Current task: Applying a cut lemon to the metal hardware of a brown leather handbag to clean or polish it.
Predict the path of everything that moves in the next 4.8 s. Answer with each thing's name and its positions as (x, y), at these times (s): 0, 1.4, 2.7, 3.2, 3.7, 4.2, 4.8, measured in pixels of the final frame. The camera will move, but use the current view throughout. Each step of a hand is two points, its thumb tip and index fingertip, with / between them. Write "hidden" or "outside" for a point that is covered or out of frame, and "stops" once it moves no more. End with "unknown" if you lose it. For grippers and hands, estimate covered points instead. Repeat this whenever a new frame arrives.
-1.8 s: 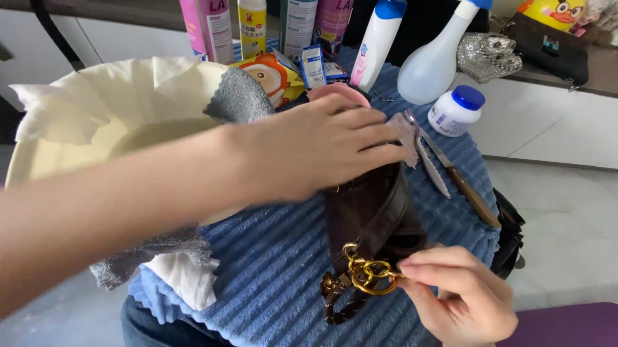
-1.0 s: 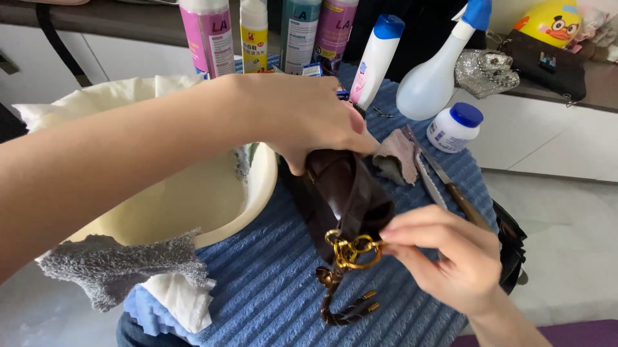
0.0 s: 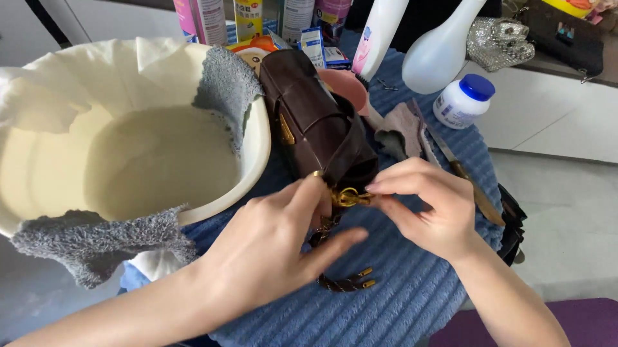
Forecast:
small cut lemon piece: (368, 197) (399, 191) (359, 197) (367, 188) (372, 188) (362, 193) hidden
gold bag rings with cord charm: (346, 198) (358, 185) (351, 181) (361, 170) (359, 179) (356, 180) (358, 190)
left hand: (359, 236)/(318, 217) (352, 202)/(352, 160) (340, 187)/(342, 179) (340, 194)/(347, 189) (341, 204)/(347, 196) (334, 198)/(336, 196) (337, 202)/(332, 192)
right hand: (371, 195)/(373, 191) (401, 197)/(409, 180) (364, 205)/(371, 200) (362, 197)/(377, 178) (367, 198)/(382, 188) (363, 202)/(365, 192) (357, 194)/(366, 187)

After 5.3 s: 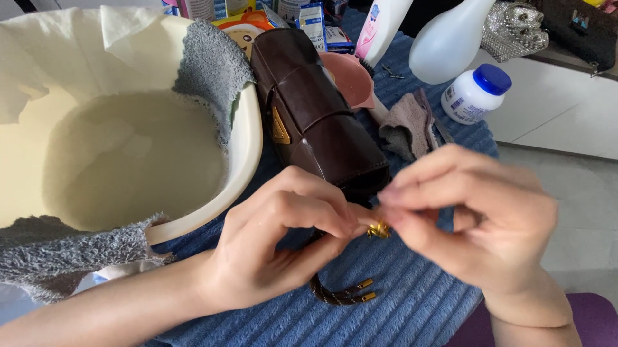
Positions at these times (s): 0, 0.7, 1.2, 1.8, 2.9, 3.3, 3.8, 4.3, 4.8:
small cut lemon piece: hidden (390, 194) (392, 209) (388, 217) (374, 216) (380, 217) (388, 209) (380, 216) (368, 232)
gold bag rings with cord charm: (378, 228) (373, 220) (364, 214) (365, 217) (366, 216) (368, 220) (374, 227) (371, 236) (366, 244)
left hand: (351, 230)/(341, 224) (344, 226)/(339, 230) (363, 238)/(338, 216) (361, 232)/(358, 200) (350, 212)/(359, 195) (354, 215)/(363, 196) (359, 220)/(375, 207) (363, 222)/(380, 208) (359, 226)/(373, 226)
right hand: (384, 204)/(393, 206) (391, 190)/(406, 189) (398, 215)/(413, 207) (400, 222)/(399, 216) (371, 231)/(379, 220) (377, 237)/(388, 225) (385, 225)/(399, 220) (378, 226)/(390, 222) (374, 244)/(379, 240)

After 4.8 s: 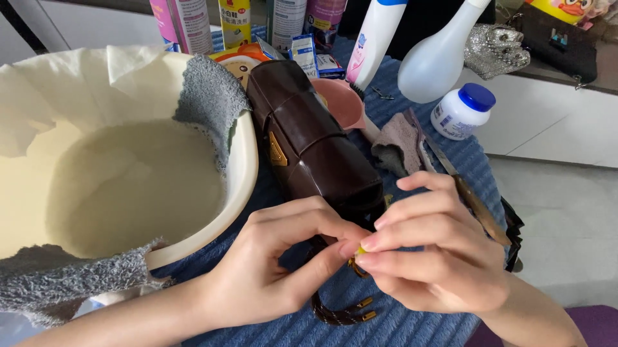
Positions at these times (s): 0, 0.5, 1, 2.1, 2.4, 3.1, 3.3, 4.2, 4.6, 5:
small cut lemon piece: (361, 251) (383, 230) (390, 232) (376, 233) (373, 233) (367, 241) (413, 220) (367, 240) (375, 254) (360, 259)
gold bag rings with cord charm: (358, 262) (367, 252) (366, 252) (361, 253) (359, 250) (354, 255) (355, 242) (356, 246) (347, 240) (341, 235)
left hand: (350, 245)/(365, 244) (354, 246)/(366, 234) (351, 246)/(363, 237) (361, 262)/(356, 250) (352, 255)/(353, 245) (369, 286)/(363, 254) (350, 245)/(347, 246) (357, 253)/(348, 248) (342, 234)/(340, 232) (334, 227)/(332, 208)
right hand: (368, 263)/(372, 258) (390, 229)/(397, 229) (398, 230)/(407, 227) (379, 244)/(377, 239) (380, 230)/(382, 228) (381, 246)/(376, 239) (414, 228)/(416, 224) (373, 243)/(383, 234) (387, 265)/(386, 252) (370, 265)/(372, 256)

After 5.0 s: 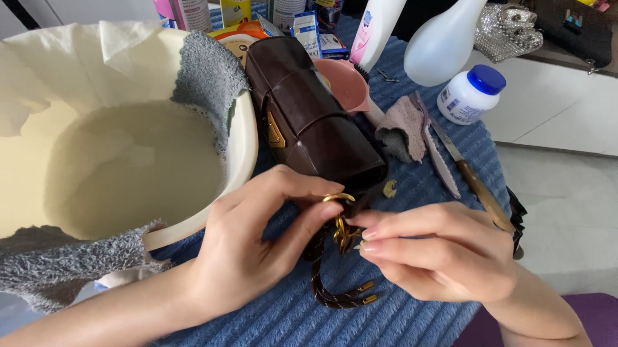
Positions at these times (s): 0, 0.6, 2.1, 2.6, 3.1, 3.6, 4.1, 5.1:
small cut lemon piece: (361, 246) (374, 224) (385, 206) (411, 164) (414, 155) (432, 154) (468, 170) (387, 176)
gold bag rings with cord charm: (342, 222) (343, 212) (354, 235) (357, 265) (351, 234) (374, 267) (428, 210) (372, 193)
left hand: (334, 213)/(332, 194) (346, 231)/(343, 178) (338, 232)/(348, 213) (335, 261)/(353, 239) (330, 253)/(296, 237) (336, 296)/(328, 302) (416, 209)/(426, 246) (373, 198)/(366, 208)
right hand: (371, 252)/(373, 243) (381, 224)/(385, 218) (387, 221)/(397, 211) (420, 169)/(430, 168) (420, 153)/(430, 155) (433, 157)/(442, 147) (473, 169)/(475, 161) (404, 182)/(401, 168)

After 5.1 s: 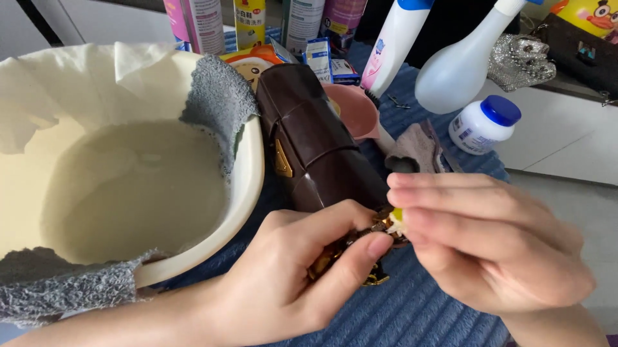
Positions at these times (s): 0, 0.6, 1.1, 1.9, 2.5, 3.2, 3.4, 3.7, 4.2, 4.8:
small cut lemon piece: (397, 221) (400, 222) (399, 236) (405, 233) (427, 239) (397, 251) (390, 256) (395, 249) (401, 247) (401, 253)
gold bag rings with cord charm: (380, 241) (380, 236) (385, 236) (386, 235) (380, 247) (380, 250) (380, 247) (377, 248) (371, 253) (381, 250)
left hand: (381, 248)/(372, 256) (381, 252)/(379, 253) (381, 260)/(381, 254) (382, 260)/(382, 254) (394, 277)/(370, 237) (373, 265)/(376, 216) (373, 266)/(376, 217) (375, 264)/(370, 218) (390, 286)/(366, 230) (374, 264)/(373, 234)
right hand: (415, 229)/(413, 212) (404, 236)/(408, 226) (405, 261)/(397, 248) (408, 254)/(402, 240) (435, 251)/(439, 243) (396, 274)/(418, 264) (394, 275)/(414, 273) (392, 272)/(413, 263) (407, 266)/(435, 271) (402, 270)/(441, 268)

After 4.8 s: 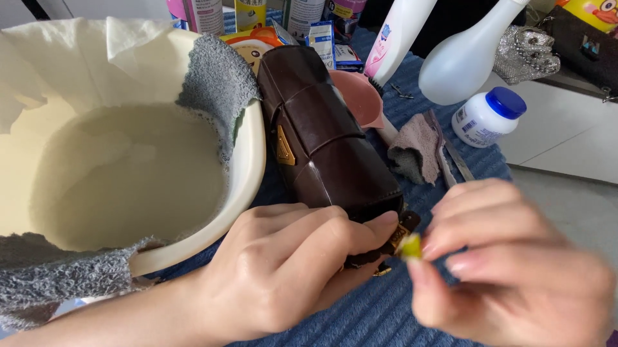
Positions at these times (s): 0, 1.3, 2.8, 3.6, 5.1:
small cut lemon piece: (409, 247) (425, 239) (394, 254) (462, 211) (419, 222)
gold bag rings with cord charm: (391, 243) (389, 252) (381, 261) (399, 237) (386, 233)
left hand: (383, 258)/(383, 227) (377, 240)/(394, 220) (359, 268)/(388, 231) (402, 248)/(383, 181) (398, 254)/(395, 185)
right hand: (409, 264)/(452, 263) (420, 248)/(462, 258) (399, 275)/(442, 266) (470, 211)/(508, 217) (417, 218)/(427, 205)

